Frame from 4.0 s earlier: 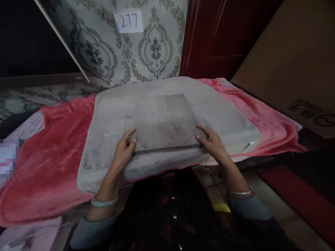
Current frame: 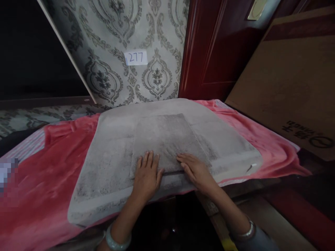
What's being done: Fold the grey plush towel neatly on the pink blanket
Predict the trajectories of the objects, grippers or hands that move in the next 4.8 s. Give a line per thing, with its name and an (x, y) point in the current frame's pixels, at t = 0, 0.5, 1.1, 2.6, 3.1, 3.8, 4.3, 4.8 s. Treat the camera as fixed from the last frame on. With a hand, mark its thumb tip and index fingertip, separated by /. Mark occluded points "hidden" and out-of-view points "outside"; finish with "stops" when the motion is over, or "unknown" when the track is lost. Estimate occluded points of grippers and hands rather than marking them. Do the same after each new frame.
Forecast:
left hand: (161, 168)/(158, 156) (169, 156)/(166, 143) (157, 165)/(153, 152) (164, 146)/(159, 135) (167, 135)/(160, 127) (162, 135)/(155, 127) (151, 123)/(146, 118) (161, 126)/(158, 120)
right hand: (181, 163)/(174, 157) (172, 148)/(169, 139) (183, 155)/(179, 144) (168, 136)/(165, 127) (171, 132)/(168, 124) (167, 129)/(165, 123) (167, 128)/(165, 122) (166, 123)/(165, 119)

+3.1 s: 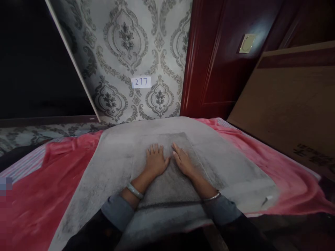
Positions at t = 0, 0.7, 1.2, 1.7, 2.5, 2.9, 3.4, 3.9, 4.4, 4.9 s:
left hand: (169, 157)/(162, 147) (165, 156)/(158, 147) (154, 143)/(149, 137) (163, 146)/(161, 139) (151, 144)/(144, 140) (147, 155)/(140, 147) (150, 163)/(146, 153) (143, 184)/(138, 169) (152, 186)/(152, 174) (173, 200)/(173, 182)
right hand: (174, 154)/(171, 144) (170, 149)/(168, 142) (170, 149)/(168, 142) (169, 143)/(168, 138) (167, 143)/(167, 137) (167, 143)/(167, 137) (185, 156)/(183, 148) (198, 173)/(193, 162) (197, 174)/(193, 164) (187, 187)/(182, 174)

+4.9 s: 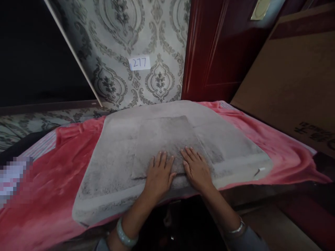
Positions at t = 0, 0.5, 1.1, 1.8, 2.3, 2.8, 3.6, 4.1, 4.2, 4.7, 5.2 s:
left hand: (173, 172)/(173, 157) (154, 179)/(156, 165) (177, 178)/(176, 162) (166, 170)/(171, 165) (164, 169)/(169, 165) (176, 164)/(173, 150) (146, 169)/(144, 157) (147, 169)/(144, 157) (147, 169)/(144, 158) (146, 170)/(145, 158) (171, 164)/(171, 151)
right hand: (185, 161)/(180, 151) (201, 173)/(196, 160) (182, 170)/(177, 158) (186, 167)/(179, 162) (187, 162)/(180, 157) (179, 156)/(175, 146) (202, 162)/(201, 150) (209, 158)/(209, 148) (210, 159)/(209, 149) (212, 162)/(211, 153) (181, 158)/(178, 148)

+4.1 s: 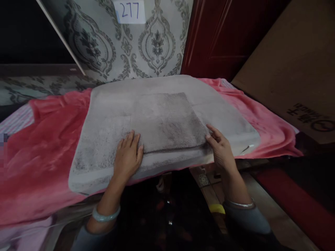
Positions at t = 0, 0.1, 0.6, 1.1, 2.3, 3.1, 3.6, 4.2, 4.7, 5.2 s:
left hand: (142, 146)/(139, 135) (142, 146)/(139, 135) (141, 146)/(139, 135) (167, 141)/(167, 129) (143, 150)/(142, 139) (168, 150)/(171, 137) (166, 151)/(170, 139) (164, 136)/(167, 128) (152, 124)/(147, 114) (154, 119)/(149, 111)
right hand: (206, 135)/(206, 126) (207, 136)/(206, 127) (208, 139)/(207, 131) (178, 136)/(175, 126) (197, 142)/(194, 133) (175, 131)/(174, 121) (182, 120)/(183, 111) unknown

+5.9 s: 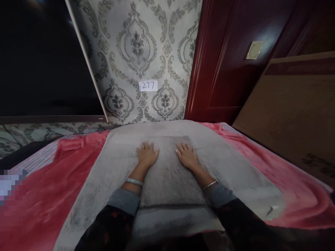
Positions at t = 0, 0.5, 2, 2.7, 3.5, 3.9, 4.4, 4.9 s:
left hand: (158, 148)/(152, 143) (161, 150)/(155, 144) (148, 161)/(147, 151) (150, 174)/(145, 161) (141, 187)/(143, 174) (139, 189)/(142, 179) (157, 187)/(154, 179) (174, 207)/(177, 188)
right hand: (176, 150)/(177, 144) (173, 144)/(175, 139) (174, 145)/(174, 140) (191, 197)/(186, 181) (210, 185)/(208, 173) (211, 185)/(209, 174) (191, 180)/(188, 166) (193, 185)/(190, 172)

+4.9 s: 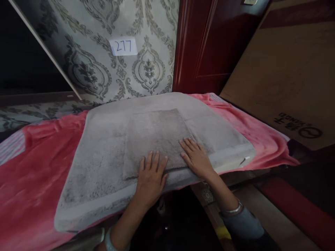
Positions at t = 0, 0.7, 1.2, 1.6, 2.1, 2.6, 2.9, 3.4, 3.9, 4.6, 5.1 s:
small folded grey plush towel: (159, 140) (159, 140) (159, 140) (159, 140) (159, 140) (159, 140) (159, 140) (159, 140) (159, 140) (153, 145) (147, 148)
left hand: (164, 173)/(167, 157) (161, 171)/(165, 158) (159, 171)/(165, 159) (161, 172)/(165, 159) (158, 172)/(164, 159) (161, 172)/(165, 160) (160, 172)/(165, 159) (152, 170)/(155, 158) (135, 170)/(137, 162) (127, 168)/(128, 159) (124, 172)/(123, 162)
right hand: (181, 153)/(178, 142) (172, 138)/(171, 128) (170, 121)/(171, 114) (168, 121)/(169, 115) (164, 117)/(167, 113) (156, 124)/(157, 118) (154, 140)/(150, 129) (164, 175)/(154, 160) (151, 156)/(147, 143) (147, 176)/(138, 163) (127, 164)/(122, 153)

